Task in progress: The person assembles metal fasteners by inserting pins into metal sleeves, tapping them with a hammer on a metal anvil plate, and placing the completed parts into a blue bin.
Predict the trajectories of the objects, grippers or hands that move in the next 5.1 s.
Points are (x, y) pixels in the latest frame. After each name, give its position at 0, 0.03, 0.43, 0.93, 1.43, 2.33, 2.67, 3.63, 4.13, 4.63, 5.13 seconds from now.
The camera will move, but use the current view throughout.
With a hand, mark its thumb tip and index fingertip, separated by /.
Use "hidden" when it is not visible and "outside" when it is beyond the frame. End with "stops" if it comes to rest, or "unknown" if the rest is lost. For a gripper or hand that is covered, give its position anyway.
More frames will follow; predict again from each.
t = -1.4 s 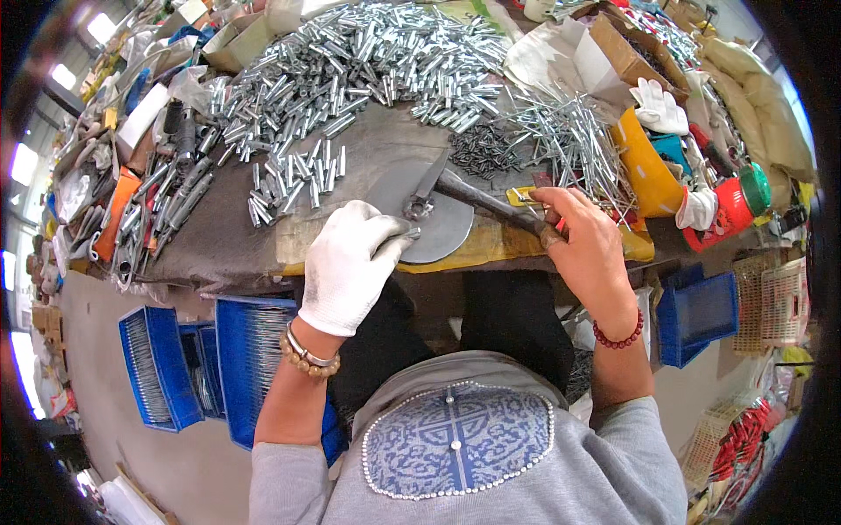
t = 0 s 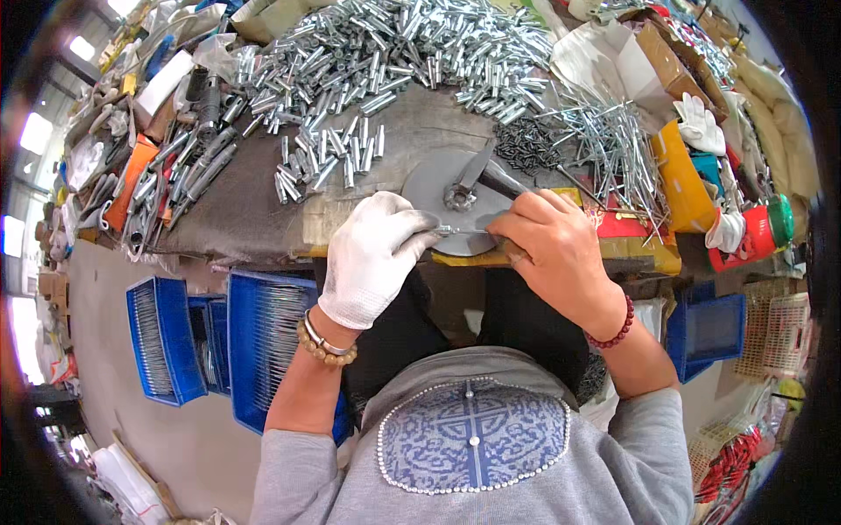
dark-handled hammer: (507, 185) (507, 185) (507, 185) (507, 185) (507, 185) (507, 185) (507, 185) (514, 189) (506, 206) (516, 205) (508, 199)
thin metal pin with sleeve: (459, 231) (458, 231) (456, 233) (476, 231) (478, 230) hidden hidden (480, 228) stops
left hand: (426, 238)/(425, 225) (426, 238)/(425, 225) (429, 240)/(428, 225) (428, 245)/(428, 231) (431, 243)/(430, 229) (432, 241)/(435, 224) (420, 242)/(424, 216) (436, 239)/(432, 227) (439, 240)/(434, 227) (435, 241)/(431, 227) (434, 240)/(441, 218)
right hand: (507, 245)/(497, 231) (507, 244)/(497, 231) (509, 241)/(493, 230) (551, 197)/(549, 181) (545, 179)/(549, 168) (450, 239)/(418, 203) (432, 243)/(414, 218) (553, 228)/(526, 176) (541, 246)/(503, 203) (552, 245)/(516, 201) (543, 229)/(505, 183)

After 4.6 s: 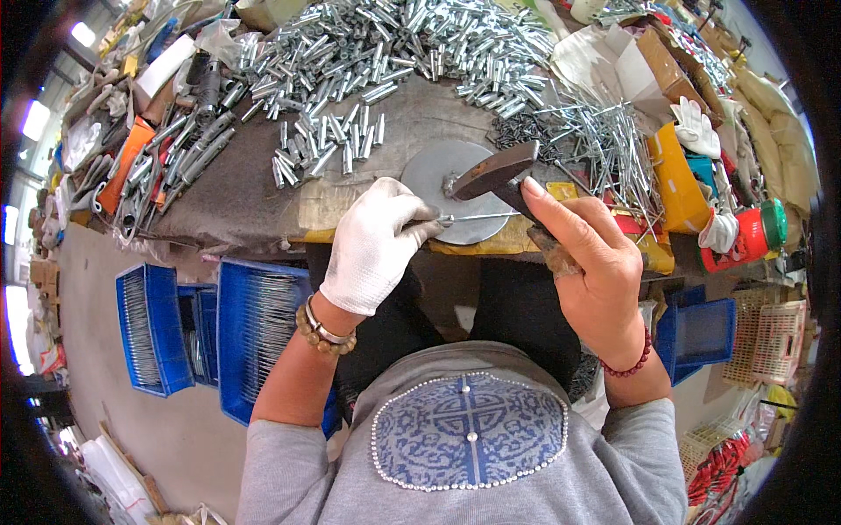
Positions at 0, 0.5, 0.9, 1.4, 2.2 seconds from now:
dark-handled hammer: (515, 194) (505, 191) (498, 186) (496, 186) (490, 210)
thin metal pin with sleeve: (476, 217) (473, 219) (471, 221) (470, 221) (456, 219)
left hand: (431, 231)/(427, 217) (430, 230)/(438, 208) (426, 233)/(445, 208) (427, 232)/(443, 209) (427, 232)/(425, 217)
right hand: (549, 236)/(516, 189) (540, 222)/(503, 174) (528, 229)/(513, 215) (530, 218)/(512, 196) (546, 243)/(502, 198)

